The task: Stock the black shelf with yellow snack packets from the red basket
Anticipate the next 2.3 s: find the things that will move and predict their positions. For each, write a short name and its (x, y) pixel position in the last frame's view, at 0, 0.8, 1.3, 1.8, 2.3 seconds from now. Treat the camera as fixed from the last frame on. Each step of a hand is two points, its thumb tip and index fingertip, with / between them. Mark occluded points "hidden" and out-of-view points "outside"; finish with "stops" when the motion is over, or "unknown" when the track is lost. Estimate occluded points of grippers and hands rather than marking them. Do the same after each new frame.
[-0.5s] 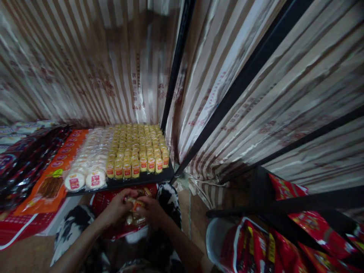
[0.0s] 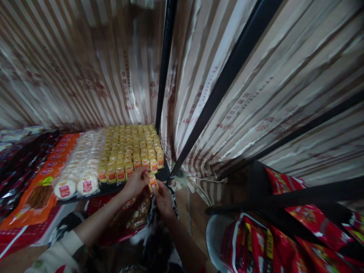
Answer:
yellow snack packet: (152, 180) (163, 163) stops
left hand: (148, 177)/(151, 172) (161, 161)/(165, 159) (161, 160)/(164, 159) (159, 161)/(162, 160) (159, 164)/(163, 161)
right hand: (154, 185)/(152, 179) (159, 183)/(164, 170) (158, 181)/(161, 167) stops

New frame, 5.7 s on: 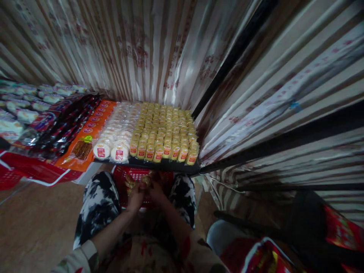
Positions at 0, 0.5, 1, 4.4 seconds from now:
yellow snack packet: (146, 183) (163, 185) (172, 167) (189, 162)
left hand: (142, 189)/(145, 185) (156, 185)/(159, 170) (167, 173)/(168, 163) (194, 169)/(193, 163)
right hand: (144, 185)/(143, 180) (161, 183)/(157, 181) (170, 169)/(172, 169) unknown

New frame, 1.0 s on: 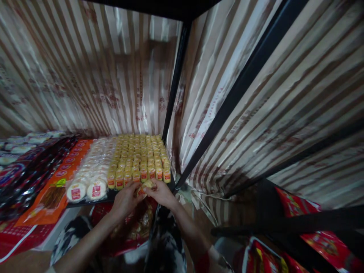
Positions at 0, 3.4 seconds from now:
yellow snack packet: (146, 187) (162, 180)
left hand: (143, 194)/(143, 185) (165, 184)/(166, 180)

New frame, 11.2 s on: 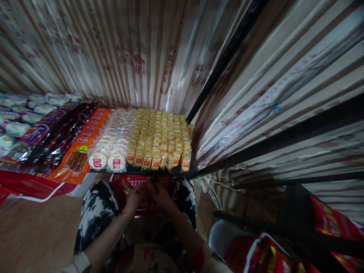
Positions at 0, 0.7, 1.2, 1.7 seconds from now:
yellow snack packet: hidden (164, 190) (178, 189) (179, 180)
left hand: (147, 190)/(146, 188) (157, 191)/(156, 181) (172, 192)/(172, 183) (178, 186)/(172, 179)
right hand: (151, 191)/(150, 185) (167, 191)/(161, 185) (187, 179)/(178, 179) (190, 177)/(182, 177)

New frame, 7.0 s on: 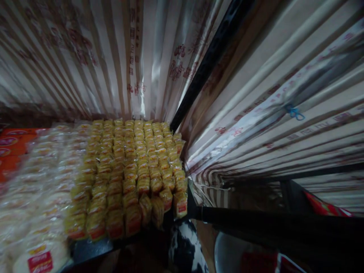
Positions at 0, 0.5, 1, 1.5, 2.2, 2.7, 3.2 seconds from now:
yellow snack packet: hidden hidden outside (153, 244) hidden hidden hidden

